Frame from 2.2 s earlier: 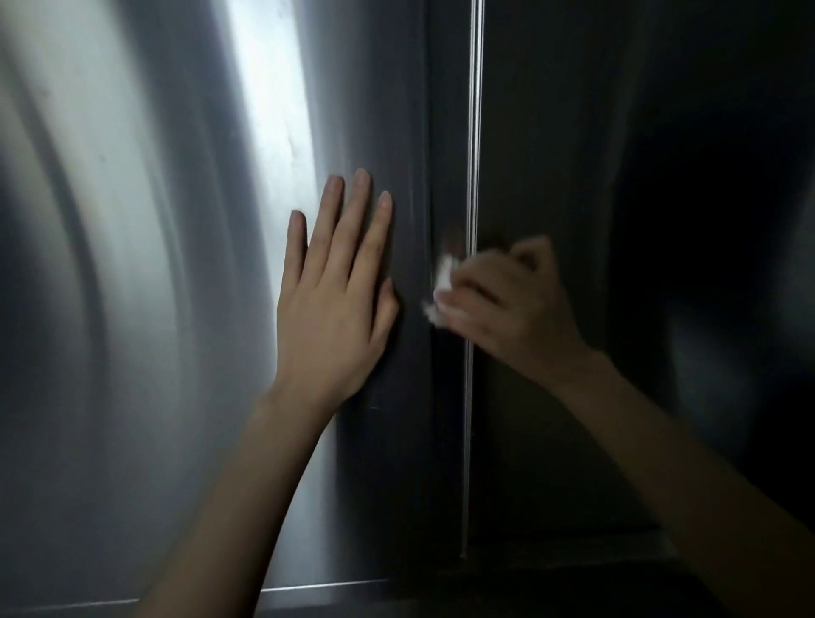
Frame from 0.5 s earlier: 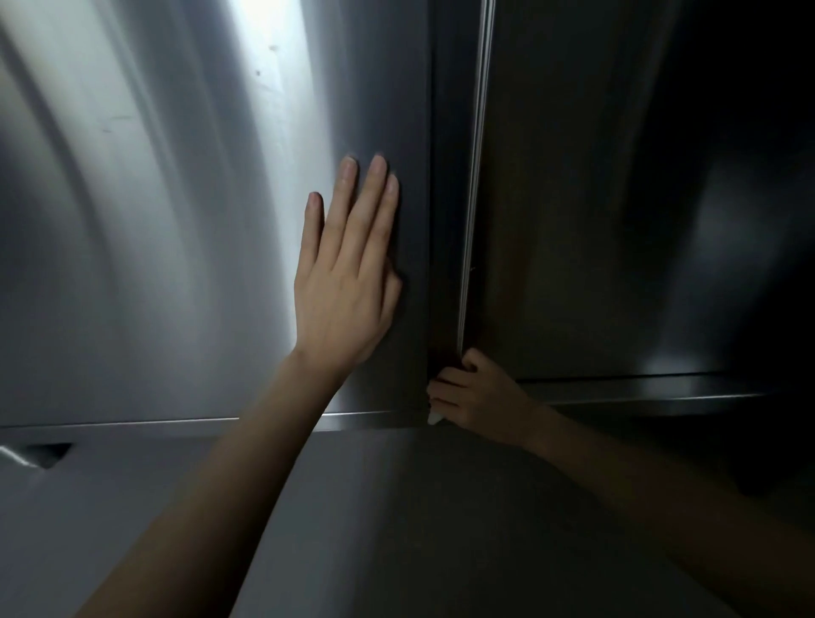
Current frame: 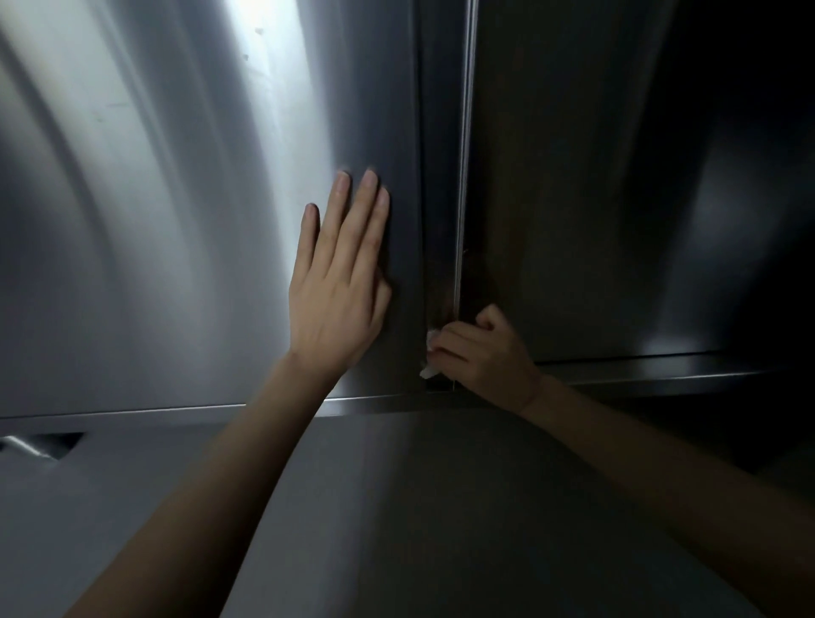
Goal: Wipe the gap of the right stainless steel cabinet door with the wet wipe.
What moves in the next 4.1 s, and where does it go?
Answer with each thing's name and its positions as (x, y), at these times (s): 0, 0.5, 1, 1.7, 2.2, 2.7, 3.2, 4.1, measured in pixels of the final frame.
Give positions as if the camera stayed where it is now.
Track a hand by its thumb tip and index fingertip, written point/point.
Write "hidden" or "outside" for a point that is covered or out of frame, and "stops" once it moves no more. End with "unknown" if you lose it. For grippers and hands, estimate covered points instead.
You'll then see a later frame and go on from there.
white wet wipe: (432, 356) (426, 207) (438, 323) (430, 297) (429, 293) (430, 371) (431, 394) outside
left hand: (367, 264)/(374, 183) (369, 264)/(371, 188) (364, 265)/(370, 188) (369, 265)/(371, 188) (370, 269)/(373, 189) (371, 268)/(372, 188) (371, 270)/(370, 187) (352, 159)/(338, 37)
right hand: (432, 341)/(437, 352) (416, 185)/(425, 185) (445, 320)/(433, 312) (431, 302)/(428, 282) (437, 278)/(428, 277) (431, 346)/(434, 355) (431, 362)/(437, 377) outside

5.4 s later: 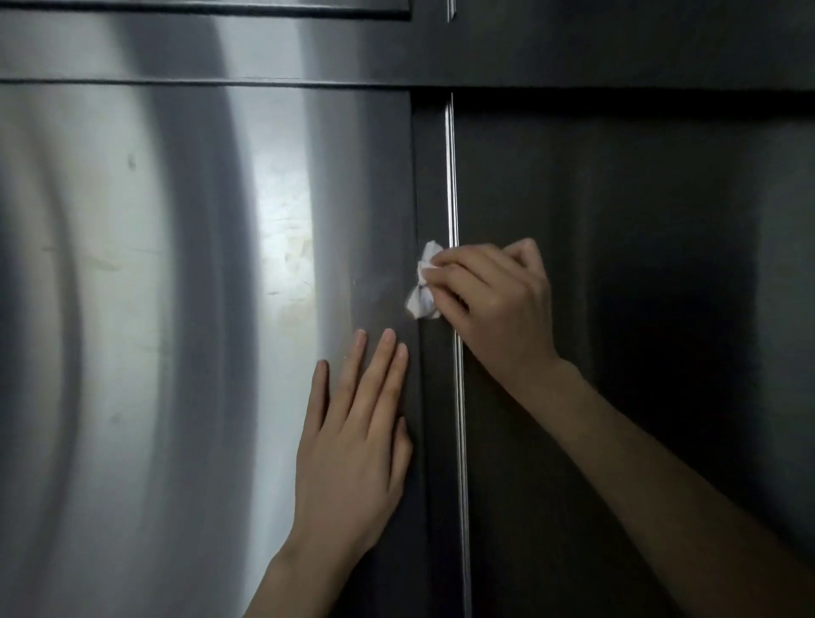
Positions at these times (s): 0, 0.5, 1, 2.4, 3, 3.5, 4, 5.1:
white wet wipe: (427, 282) (446, 220) outside outside outside outside outside outside
left hand: (397, 415)/(396, 350) (384, 271)/(377, 203) outside outside outside outside outside outside
right hand: (435, 265)/(434, 271) (456, 211)/(454, 204) outside outside outside outside outside outside

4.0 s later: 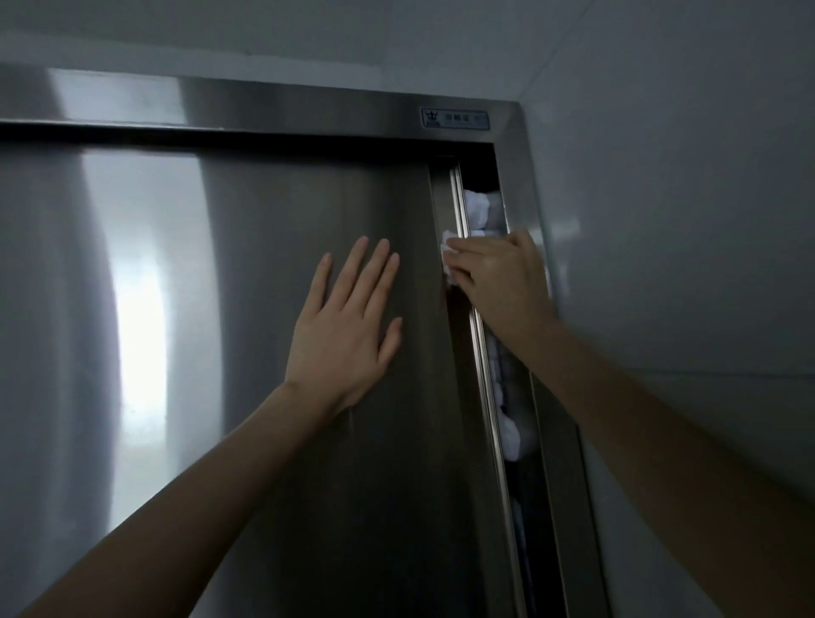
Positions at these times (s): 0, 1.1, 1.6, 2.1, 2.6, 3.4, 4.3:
white wet wipe: (448, 256) (439, 179) (438, 175) (452, 270) (463, 381) (478, 478) (486, 500)
left hand: (398, 313)/(386, 254) (399, 313)/(387, 252) (400, 312)/(389, 251) (401, 313)/(388, 253) (411, 348)/(396, 285) (430, 462)/(447, 395) (424, 522)/(451, 457)
right hand: (451, 257)/(442, 244) (442, 162)/(442, 169) (435, 154)/(434, 151) (455, 254)/(450, 253) (469, 382)/(463, 374) (484, 481)/(475, 471) (488, 497)/(488, 495)

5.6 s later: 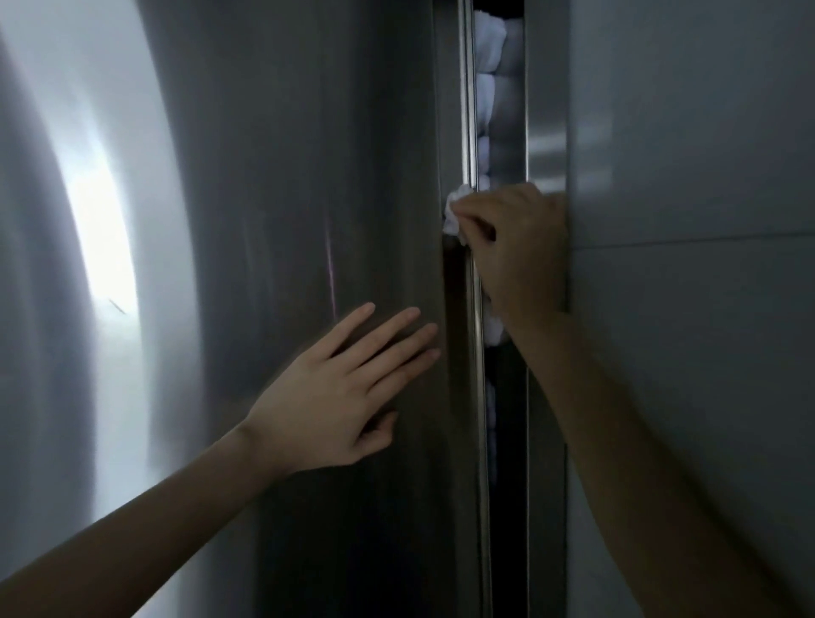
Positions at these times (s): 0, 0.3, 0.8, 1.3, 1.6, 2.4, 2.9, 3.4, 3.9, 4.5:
white wet wipe: (456, 213) (451, 189) (457, 364) (463, 504) (465, 568) (467, 613) (469, 524) (464, 497) (469, 567) outside
left hand: (396, 403)/(428, 339) (397, 402)/(430, 339) (392, 392)/(423, 339) (382, 538)/(422, 475) (387, 537)/(422, 476) (387, 532)/(423, 474) (393, 541)/(421, 474) stops
right hand: (461, 212)/(463, 205) (460, 176)/(452, 171) (460, 365)/(455, 357) (459, 516)/(464, 500) (460, 577)/(463, 557) outside/(468, 610) (469, 532)/(467, 517) (465, 492)/(469, 489) (467, 577)/(465, 560) outside

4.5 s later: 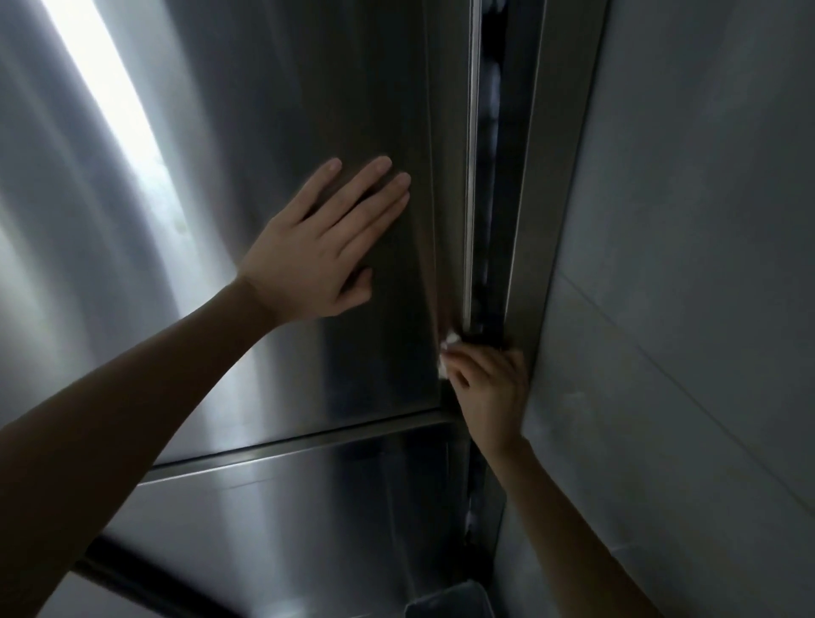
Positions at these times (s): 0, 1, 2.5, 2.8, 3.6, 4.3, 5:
white wet wipe: (447, 356) (450, 263) (449, 485) (441, 496) (347, 535) (305, 498) (294, 469)
stainless steel sliding cabinet door: (306, 529) (306, 529) (330, 592) (330, 617) outside outside outside
left hand: (372, 251)/(396, 180) (373, 268)/(397, 190) (402, 490)/(410, 460) (390, 489)/(397, 466) (288, 526)/(275, 495) (280, 504)/(257, 480) (277, 489)/(254, 467)
right hand: (446, 359)/(444, 351) (448, 273)/(446, 267) (451, 486)/(450, 483) (441, 495)/(443, 495) (351, 532)/(345, 536) (310, 505)/(305, 491) (299, 471)/(291, 465)

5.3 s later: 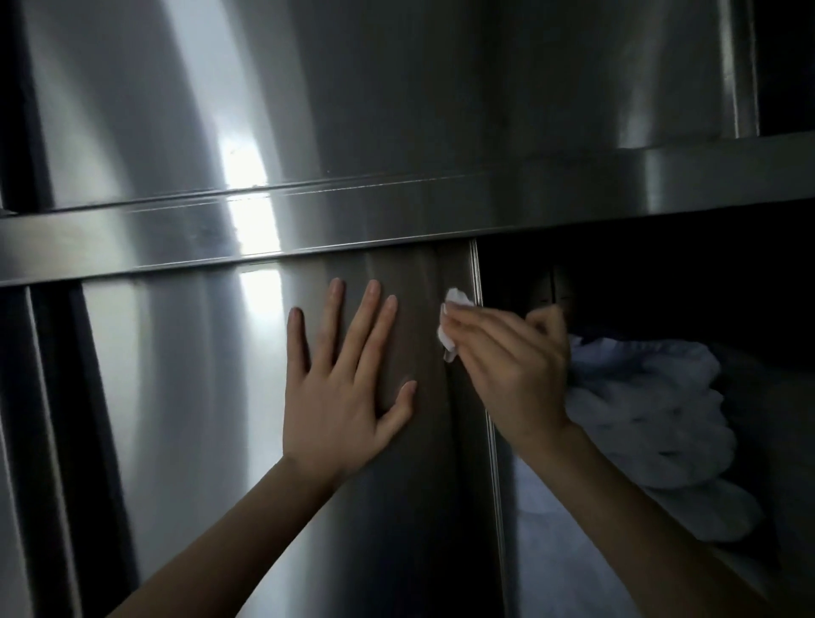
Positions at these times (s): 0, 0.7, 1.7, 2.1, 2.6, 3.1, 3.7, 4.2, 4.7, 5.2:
white wet wipe: (452, 322) (442, 279) (464, 420) (461, 428) (454, 409) (457, 470) (461, 581) (457, 449) (445, 401) (461, 598)
stainless steel sliding cabinet door: (306, 484) (302, 486) (285, 559) (284, 553) (284, 534) (292, 537) (287, 537) (275, 542) (281, 541) (282, 558)
left hand: (407, 368)/(384, 296) (408, 369)/(385, 296) (401, 375)/(386, 301) (404, 480)/(406, 411) (403, 486)/(402, 417) (401, 484)/(397, 416) (390, 486)/(387, 419) (388, 488)/(388, 419) (385, 489)/(388, 420) (382, 506)/(373, 440)
right hand: (463, 321)/(447, 315) (457, 271)/(442, 281) (475, 419)/(463, 414) (471, 439)/(463, 429) (465, 411)/(458, 402) (467, 473)/(458, 461) (463, 575)/(453, 573) (469, 461)/(458, 451) (445, 400)/(447, 396) (456, 602)/(456, 587)

